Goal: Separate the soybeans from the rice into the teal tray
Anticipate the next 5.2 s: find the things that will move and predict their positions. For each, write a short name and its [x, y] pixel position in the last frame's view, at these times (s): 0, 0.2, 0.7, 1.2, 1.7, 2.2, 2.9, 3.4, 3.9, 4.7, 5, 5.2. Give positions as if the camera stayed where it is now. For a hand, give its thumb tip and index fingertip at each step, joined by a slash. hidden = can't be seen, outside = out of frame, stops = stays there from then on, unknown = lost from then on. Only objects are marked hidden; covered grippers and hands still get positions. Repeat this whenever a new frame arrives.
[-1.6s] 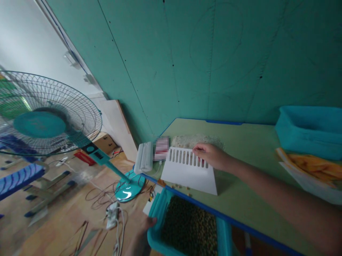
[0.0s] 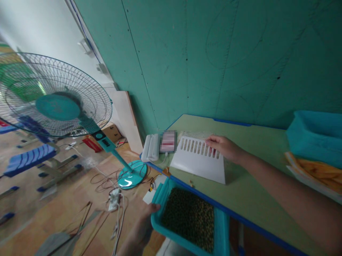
white slotted plastic scraper: [199, 159] [199, 157] [197, 162] [196, 164] [194, 169] [194, 151] [208, 147] [203, 151] [207, 152] [203, 155] [203, 159] [201, 160]
left hand: [160, 203]/[163, 189] [161, 204]/[168, 195] [162, 205]/[167, 190] [162, 205]/[169, 195] [162, 206]/[166, 190] [164, 205]/[170, 195] [161, 200]/[166, 196] [161, 200]/[164, 195] [160, 202]/[163, 196] stops
right hand: [204, 142]/[206, 147] [205, 141]/[207, 146] [202, 145]/[205, 150] [201, 147]/[204, 152] [198, 151]/[201, 156] [206, 135]/[208, 140] [215, 137]/[218, 139] [210, 141]/[213, 143] [214, 140]/[216, 143] [211, 144]/[213, 146] [210, 146]/[212, 149] [208, 147]/[210, 150]

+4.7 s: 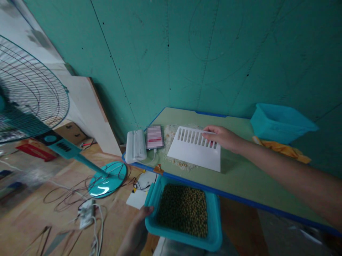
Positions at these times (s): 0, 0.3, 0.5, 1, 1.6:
white slotted plastic scraper: [195, 148] [195, 151] [193, 152] [192, 155] [208, 165]
right hand: [202, 136]/[203, 138] [201, 138]/[202, 140] [199, 139]/[200, 142] [198, 142]/[200, 144] [215, 150]/[216, 154]

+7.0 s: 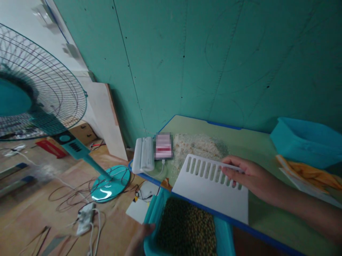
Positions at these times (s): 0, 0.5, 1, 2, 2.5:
white slotted plastic scraper: [213, 186] [226, 188] [239, 189] [238, 185] [237, 183]

